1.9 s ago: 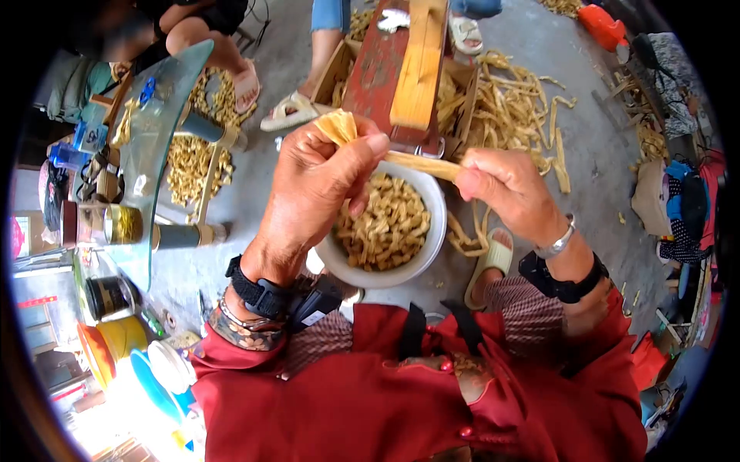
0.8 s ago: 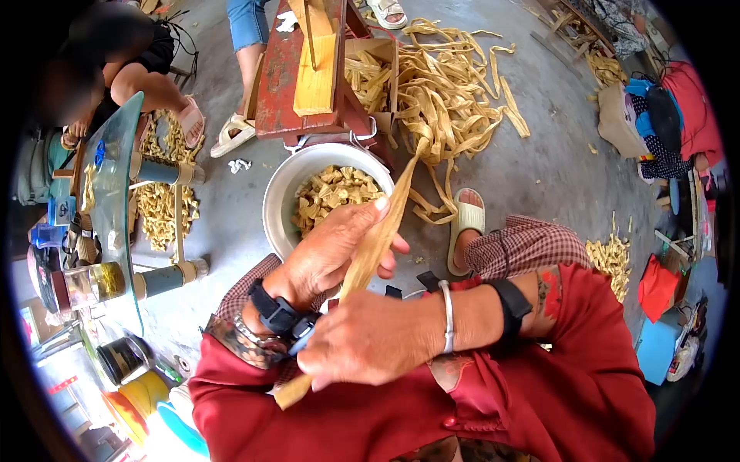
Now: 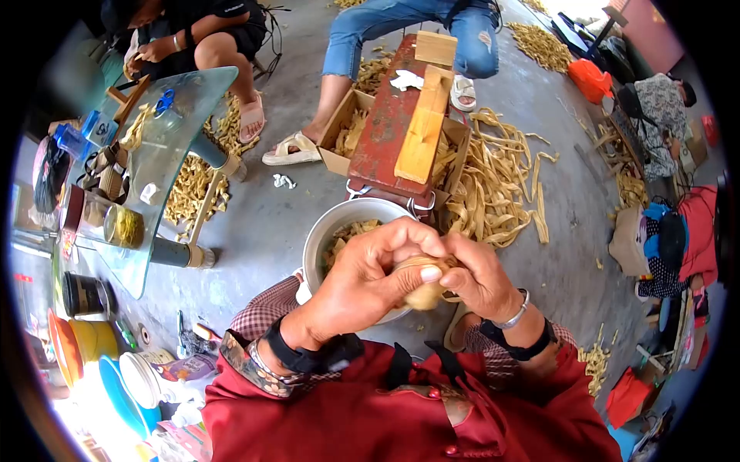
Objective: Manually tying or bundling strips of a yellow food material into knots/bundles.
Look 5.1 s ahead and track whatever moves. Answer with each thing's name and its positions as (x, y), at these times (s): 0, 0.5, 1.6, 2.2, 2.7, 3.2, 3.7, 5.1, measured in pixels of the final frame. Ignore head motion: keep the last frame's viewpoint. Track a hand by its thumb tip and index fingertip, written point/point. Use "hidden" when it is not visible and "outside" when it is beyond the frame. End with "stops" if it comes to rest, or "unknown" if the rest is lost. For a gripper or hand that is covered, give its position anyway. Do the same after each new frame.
long yellow tofu skin strip: (425, 283) (439, 283) (398, 243) (448, 116) (465, 178) (436, 300) (435, 272) (422, 254)
left hand: (434, 275)/(442, 257) (437, 259)/(453, 246) (422, 241)/(419, 239) (415, 96)/(417, 106) (398, 151)/(385, 173) (442, 266)/(445, 290) (433, 260)/(431, 250) (396, 217)/(425, 242)
right hand: (447, 271)/(438, 261) (459, 240)/(448, 225) (424, 262)/(417, 268) (481, 128)/(484, 146) (470, 191)/(463, 203) (373, 383)/(384, 372) (445, 244)/(432, 254) (456, 252)/(448, 259)

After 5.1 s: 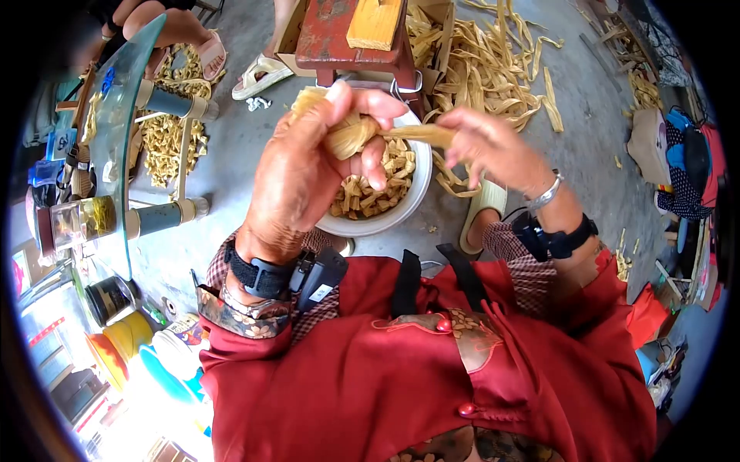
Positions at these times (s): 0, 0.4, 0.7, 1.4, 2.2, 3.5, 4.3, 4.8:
long yellow tofu skin strip: (399, 134) (400, 138) (358, 113) outside (408, 172) (417, 177) (387, 166) (404, 141)
left hand: (336, 83)/(396, 115) (394, 115)/(396, 130) (396, 106)/(392, 113) outside (429, 153)/(431, 171) (417, 128)/(425, 124) (371, 109)/(418, 143) (338, 85)/(396, 113)
right hand: (450, 129)/(442, 141) (414, 152)/(415, 157) (403, 143)/(404, 156) outside (352, 355)/(356, 343) (421, 122)/(420, 101) (433, 122)/(421, 162) (449, 160)/(440, 169)

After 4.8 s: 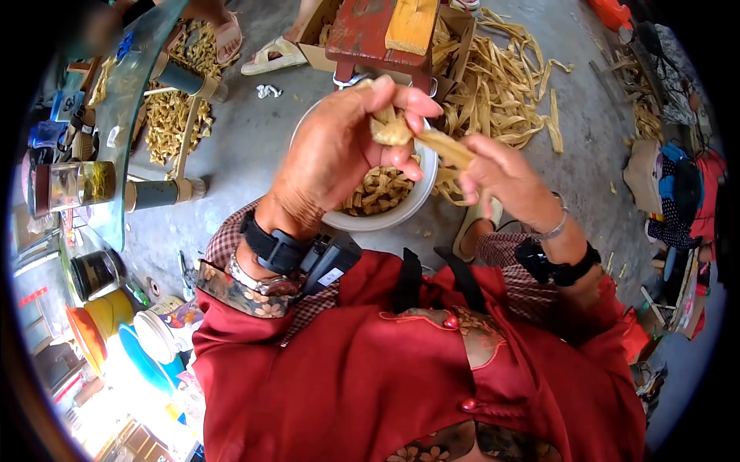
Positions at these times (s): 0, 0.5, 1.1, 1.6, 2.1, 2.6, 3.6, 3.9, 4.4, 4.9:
long yellow tofu skin strip: (430, 140) (429, 143) (438, 133) outside (444, 63) (422, 144) (422, 139) (414, 154) (449, 131) (420, 144)
left hand: (382, 77)/(429, 112) (381, 74)/(429, 104) (419, 103)/(414, 107) outside (369, 92)/(350, 99) (424, 134)/(423, 135) (436, 133)/(445, 94) (410, 94)/(433, 100) (383, 69)/(435, 103) (414, 114)/(402, 113)
right hand: (467, 163)/(455, 171) (456, 166)/(458, 195) (450, 148)/(454, 171) outside/(496, 10) (457, 85)/(457, 95) (413, 207)/(404, 181) (447, 109)/(417, 114) (436, 102)/(430, 72) (524, 115)/(495, 114) (437, 155)/(427, 155)

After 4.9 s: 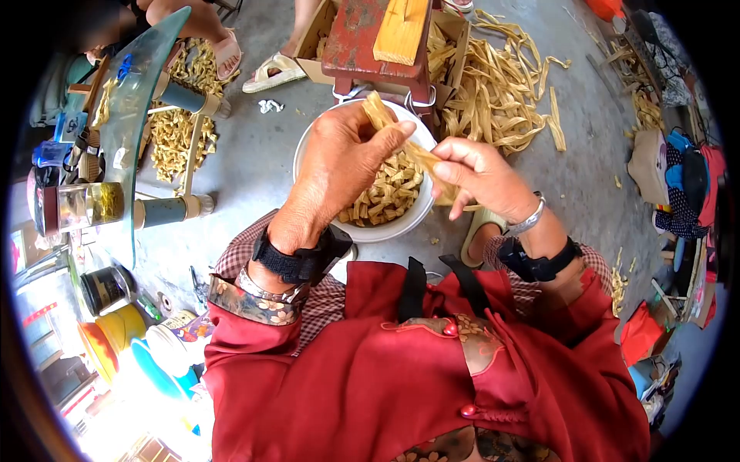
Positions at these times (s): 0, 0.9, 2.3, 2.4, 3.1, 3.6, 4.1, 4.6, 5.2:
long yellow tofu skin strip: (419, 156) outside outside outside outside (482, 5) (496, 32) (441, 165) (468, 150)
yellow tofu skin knot: hidden hidden (420, 0) outside outside (385, 7) hidden hidden hidden
left hand: (409, 127)/(399, 126) outside outside outside outside outside/(382, 6) (340, 117)/(329, 109) (437, 135)/(459, 165) (454, 143)/(462, 131)
right hand: (436, 165)/(427, 166) outside/(462, 3) outside outside outside/(424, 1) (454, 5)/(454, 12) (487, 28)/(476, 29) (442, 189)/(425, 209) (487, 123)/(468, 133)

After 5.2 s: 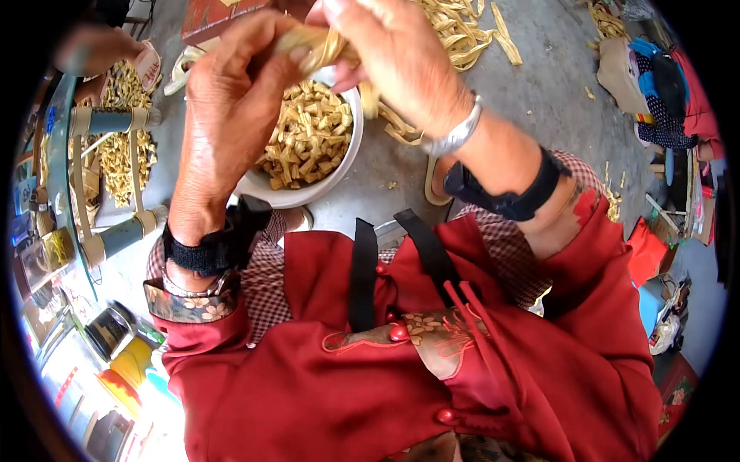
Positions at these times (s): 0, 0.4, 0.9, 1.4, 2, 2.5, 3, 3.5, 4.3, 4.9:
long yellow tofu skin strip: (324, 49) (337, 69) (325, 63) (300, 46) (305, 49) outside outside (232, 104) (260, 57) (271, 60)
left hand: (300, 47)/(310, 31) outside outside outside (274, 21)/(283, 34) outside outside (246, 68)/(276, 100) (240, 70)/(231, 109) (262, 79)/(254, 105)
right hand: (330, 4)/(320, 30) outside/(290, 32) outside outside (329, 65)/(327, 66) outside outside (223, 93)/(230, 87) (285, 23)/(271, 8) (288, 19)/(276, 27)

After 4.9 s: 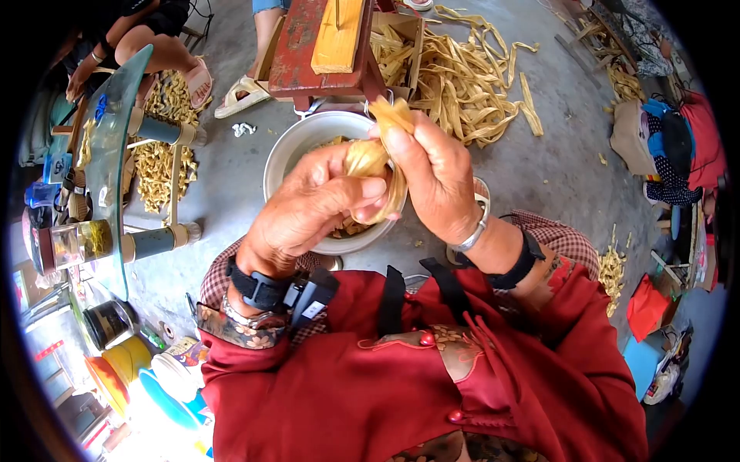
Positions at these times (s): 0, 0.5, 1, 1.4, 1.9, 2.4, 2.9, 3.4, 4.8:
long yellow tofu skin strip: (382, 162) (365, 150) (376, 162) (376, 170) (373, 150) (370, 154) (409, 179) (405, 198) (385, 140)
left hand: (380, 180)/(370, 196) (368, 155)/(363, 141) (398, 173)/(397, 120) (342, 126)/(406, 139) (350, 132)/(368, 140) (315, 157)/(331, 153) (381, 181)/(415, 192) (389, 219)/(418, 207) (392, 132)/(395, 138)
right hand: (396, 131)/(379, 127) (372, 165)/(376, 158) (392, 157)/(365, 171) (400, 143)/(384, 124) (407, 157)/(414, 152) (423, 161)/(431, 146) (408, 213)/(399, 193) (410, 199)/(359, 154) (401, 159)/(397, 151)

